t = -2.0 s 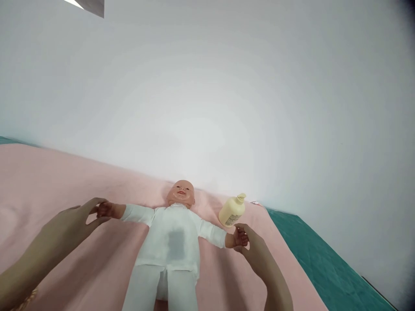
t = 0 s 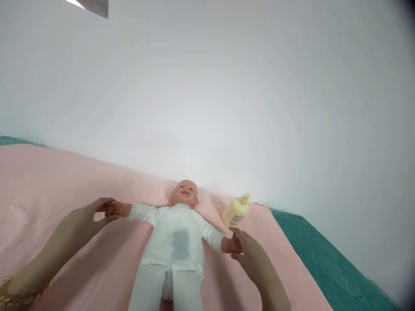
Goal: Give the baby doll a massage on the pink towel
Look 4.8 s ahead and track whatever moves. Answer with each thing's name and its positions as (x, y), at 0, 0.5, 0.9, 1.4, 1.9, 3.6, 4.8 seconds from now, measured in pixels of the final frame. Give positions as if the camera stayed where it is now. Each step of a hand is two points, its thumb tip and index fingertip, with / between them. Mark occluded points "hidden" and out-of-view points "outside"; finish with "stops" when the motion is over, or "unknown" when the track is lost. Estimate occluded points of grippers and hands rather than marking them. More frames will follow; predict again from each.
right hand: (241, 254)/(227, 234) (242, 265)/(232, 256) (243, 268)/(233, 260) (243, 262)/(233, 257) (228, 255)/(219, 252) (237, 248)/(229, 248) unknown

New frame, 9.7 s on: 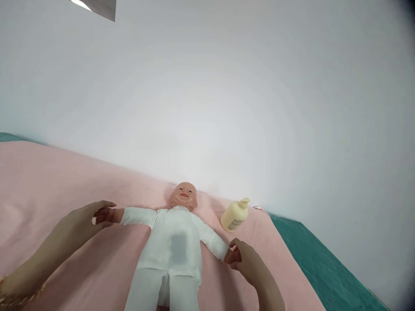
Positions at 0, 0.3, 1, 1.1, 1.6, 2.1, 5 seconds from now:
right hand: (241, 269)/(230, 253) (241, 265)/(227, 250) (230, 254)/(223, 255) (227, 254)/(216, 246) (212, 259)/(198, 244) (205, 262)/(189, 249) (238, 267)/(229, 246)

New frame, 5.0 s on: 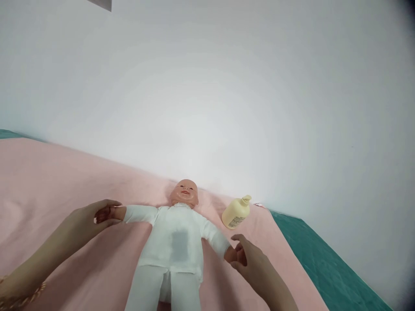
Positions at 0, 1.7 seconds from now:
left hand: (114, 217)/(118, 211) (148, 243)/(158, 229)
right hand: (240, 264)/(230, 243) (201, 253)/(186, 239)

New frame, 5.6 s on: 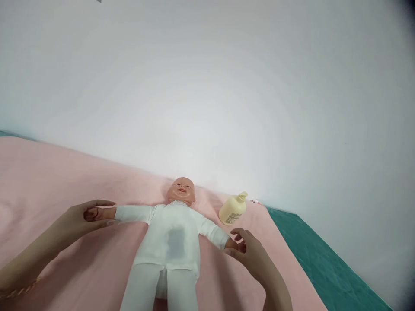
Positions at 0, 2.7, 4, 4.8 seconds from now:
baby doll in white outfit: (171, 240) (169, 246) (168, 250) (168, 250)
left hand: (113, 217)/(112, 205) (127, 202)/(126, 198) (92, 239)/(99, 236) (98, 242)/(107, 234)
right hand: (230, 249)/(229, 236) (221, 234)/(229, 219) outside outside

